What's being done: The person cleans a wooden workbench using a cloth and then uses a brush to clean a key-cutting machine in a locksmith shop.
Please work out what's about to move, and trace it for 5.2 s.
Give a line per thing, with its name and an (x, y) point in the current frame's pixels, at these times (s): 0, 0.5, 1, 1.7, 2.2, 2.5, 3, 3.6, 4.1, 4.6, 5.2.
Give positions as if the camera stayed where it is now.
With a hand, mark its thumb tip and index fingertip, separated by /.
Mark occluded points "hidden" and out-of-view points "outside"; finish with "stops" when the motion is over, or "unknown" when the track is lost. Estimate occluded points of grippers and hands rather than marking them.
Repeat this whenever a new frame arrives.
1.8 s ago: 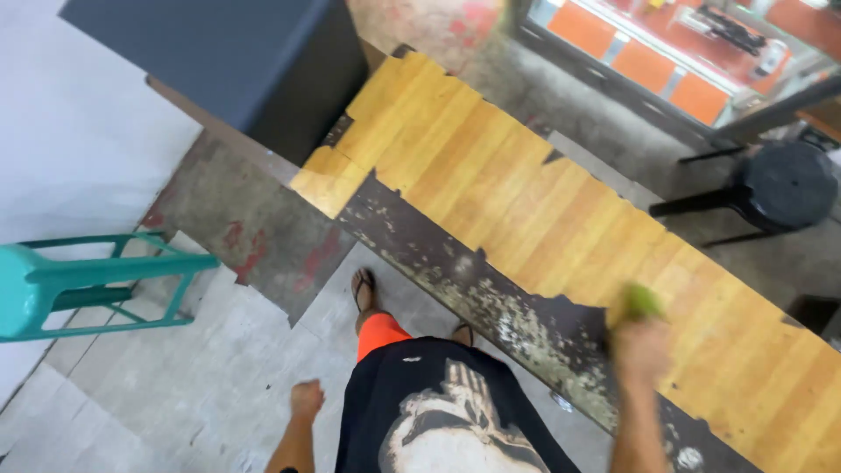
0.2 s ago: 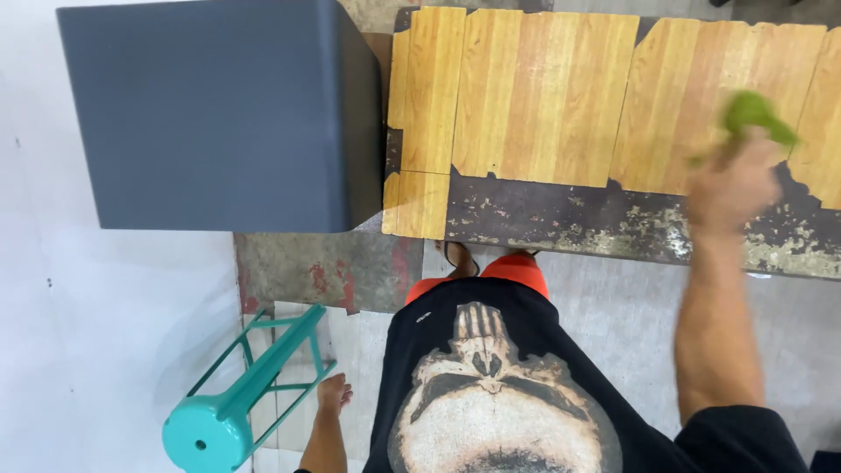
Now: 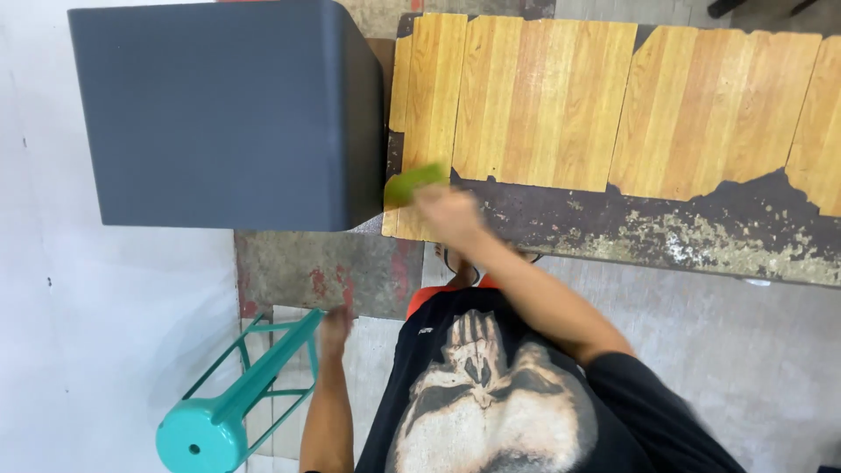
green cleaning cloth: (414, 183) (714, 104) (414, 104) (562, 161) (760, 177) (765, 193) outside outside (712, 112) outside outside
left hand: (345, 310)/(351, 318) (353, 353)/(358, 360) (353, 277)/(354, 274) (377, 325)/(370, 325) (454, 296)/(449, 300) (489, 291)/(485, 290) (499, 281)/(494, 280) (480, 289)/(478, 287) (465, 277)/(463, 279) (431, 335)/(433, 328) (480, 296)/(477, 305)
right hand: (449, 193)/(438, 184) (685, 136)/(693, 132) (411, 126)/(406, 103) (579, 191)/(572, 165) (746, 208)/(742, 199) (754, 227)/(763, 209) (829, 273)/(835, 259) (837, 198)/outside (702, 159)/(708, 149) (820, 107)/(833, 92) outside

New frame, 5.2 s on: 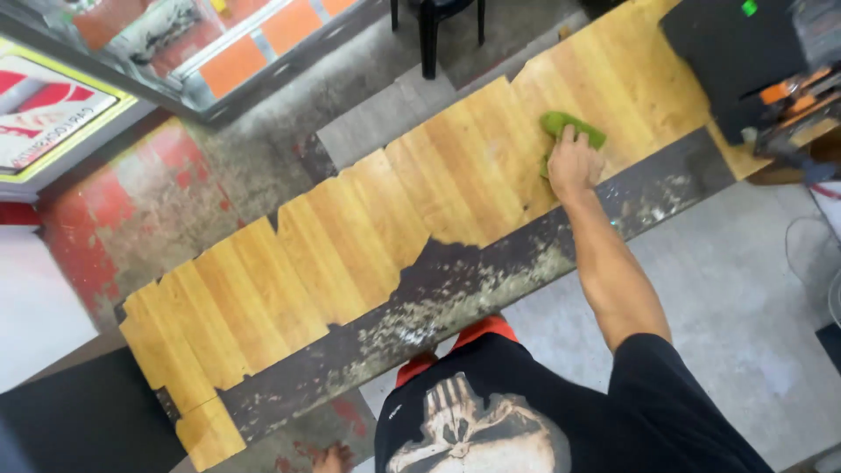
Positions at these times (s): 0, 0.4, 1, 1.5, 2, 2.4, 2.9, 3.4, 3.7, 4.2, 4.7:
green cleaning cloth: (569, 127) (435, 118) (522, 180) (543, 208) (458, 257) (495, 232) (566, 189) (526, 234) (399, 288) (519, 247) (621, 169)
left hand: (337, 434)/(346, 439) (395, 414)/(406, 415) (396, 383)/(401, 377) (426, 371)/(425, 371) (410, 379)/(411, 381) (429, 398)/(432, 404) (448, 368)/(450, 367) (458, 431)/(461, 431) (452, 423)/(455, 426) (407, 394)/(412, 394) (450, 390)/(450, 390)
right hand: (552, 148)/(555, 128) (459, 137)/(450, 127) (519, 190)/(521, 183) (552, 221)/(545, 210) (480, 271)/(465, 258) (515, 244)/(505, 234) (564, 213)/(560, 193) (521, 237)/(511, 229) (415, 295)/(399, 294) (537, 272)/(528, 258) (637, 198)/(627, 175)

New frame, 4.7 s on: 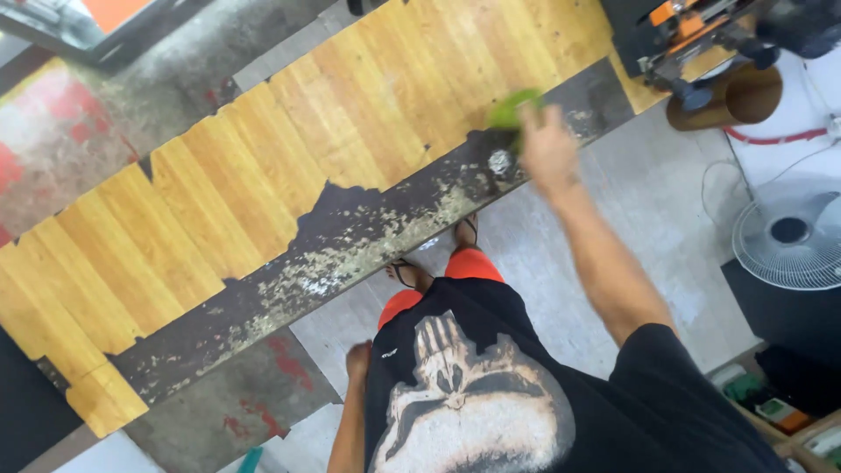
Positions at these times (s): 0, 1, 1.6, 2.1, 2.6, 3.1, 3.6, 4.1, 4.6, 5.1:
green cleaning cloth: (515, 109) (557, 129) (553, 116) (432, 78) (439, 77) (399, 52) (477, 2) outside outside (568, 18)
left hand: (371, 342)/(373, 342) (411, 282)/(411, 282) (404, 285)/(405, 285) (402, 284)/(403, 290) (432, 166)/(428, 171) (410, 72)/(394, 45) (473, 34)/outside (486, 9)/outside outside (560, 13)/(572, 9)
right hand: (532, 140)/(520, 116) (572, 137)/(558, 132) (569, 119)/(560, 118) (445, 103)/(438, 93) (435, 139)/(440, 102) (635, 186)/(631, 178) (612, 264)/(608, 268) (598, 236)/(593, 238) (594, 257)/(587, 260) (591, 241)/(588, 242)

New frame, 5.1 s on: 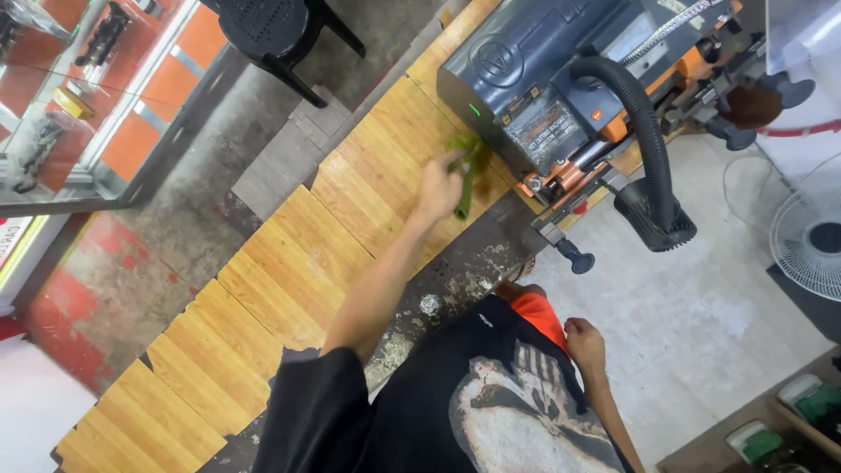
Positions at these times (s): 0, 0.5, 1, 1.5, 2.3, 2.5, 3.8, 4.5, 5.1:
green cleaning cloth: (465, 164) (466, 155) (453, 155) (447, 159) (465, 137) (495, 179) (507, 25) (574, 33) (543, 72)
left hand: (455, 162)/(466, 155) (450, 188)/(456, 154) (444, 161)/(441, 146) (445, 163)/(436, 151) (464, 140)/(455, 122) (484, 168)/(484, 154) (473, 83)/(515, 63) (515, 57)/(555, 59) (519, 124)/(550, 106)
right hand: (568, 320)/(569, 317) (565, 313)/(564, 311) (567, 311)/(565, 309) (569, 316)/(566, 314) (568, 314)/(564, 314) (569, 312)/(567, 310) (565, 324)/(559, 325) (562, 329)/(554, 328) (557, 307)/(555, 304)

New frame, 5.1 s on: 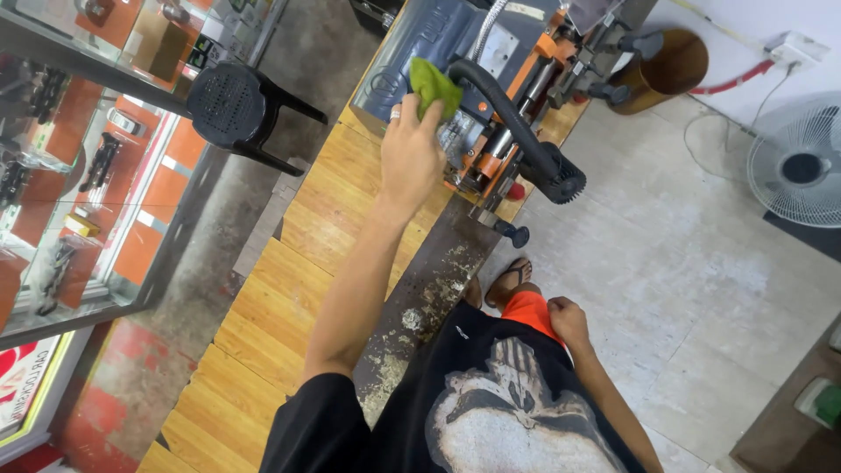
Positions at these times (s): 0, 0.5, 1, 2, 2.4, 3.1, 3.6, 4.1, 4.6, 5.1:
green cleaning cloth: (434, 88) (483, 130) (476, 130) (469, 169) (439, 157) (520, 220) (640, 65) outside outside (506, 16)
left hand: (429, 134)/(449, 113) (467, 161)/(487, 148) (466, 165)/(473, 150) (468, 211)/(480, 189) (451, 193)/(459, 175) (551, 233)/(554, 217) (662, 183)/(647, 154) (626, 191)/(618, 193) (591, 299)/(587, 298) (568, 310)/(567, 309)
right hand: (550, 301)/(549, 299) (553, 307)/(552, 306) (554, 306)/(552, 304) (560, 284)/(555, 284) (577, 266)/(575, 271) (607, 234)/(607, 216) (663, 73)/(669, 39) outside/(513, 7) outside/(495, 0) (539, 4)/(507, 15)

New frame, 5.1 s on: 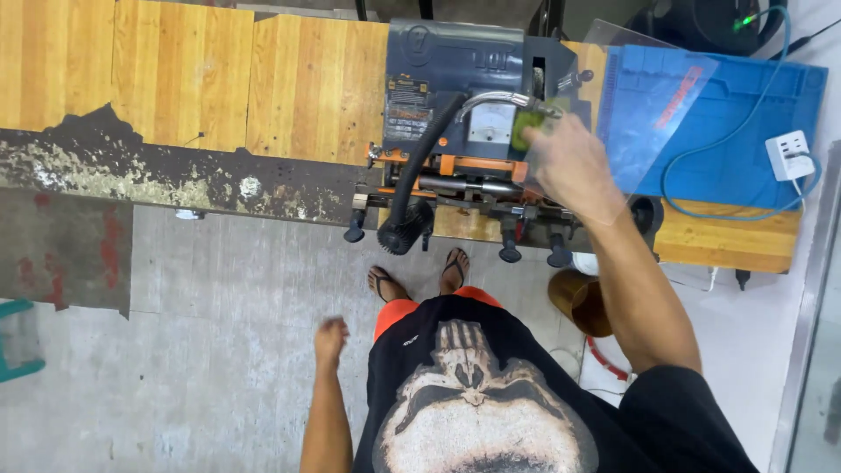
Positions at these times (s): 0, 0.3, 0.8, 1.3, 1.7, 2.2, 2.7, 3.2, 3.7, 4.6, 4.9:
green cleaning cloth: (531, 127) (513, 167) (433, 153) (462, 162) (518, 194) (530, 200) (483, 202) (443, 214) (365, 182) (505, 211) (524, 206)
black gooseneck lamp: (405, 226) (405, 226) (405, 226) (405, 226) (405, 226) (405, 226) (404, 225) (401, 192) (397, 137) stops
left hand: (341, 323)/(343, 322) (319, 292)/(322, 291) (320, 318)/(324, 318) (325, 317)/(327, 319) (347, 302)/(348, 304) (359, 297)/(359, 296) (420, 241)/(382, 210) unknown
right hand: (552, 152)/(531, 128) (520, 186)/(516, 164) (447, 166)/(445, 152) (457, 193)/(456, 167) (529, 209)/(534, 185) (534, 215)/(538, 193) (481, 222)/(488, 199) (451, 235)/(456, 209) (405, 211)/(380, 181) (508, 235)/(518, 209) (532, 226)/(537, 205)

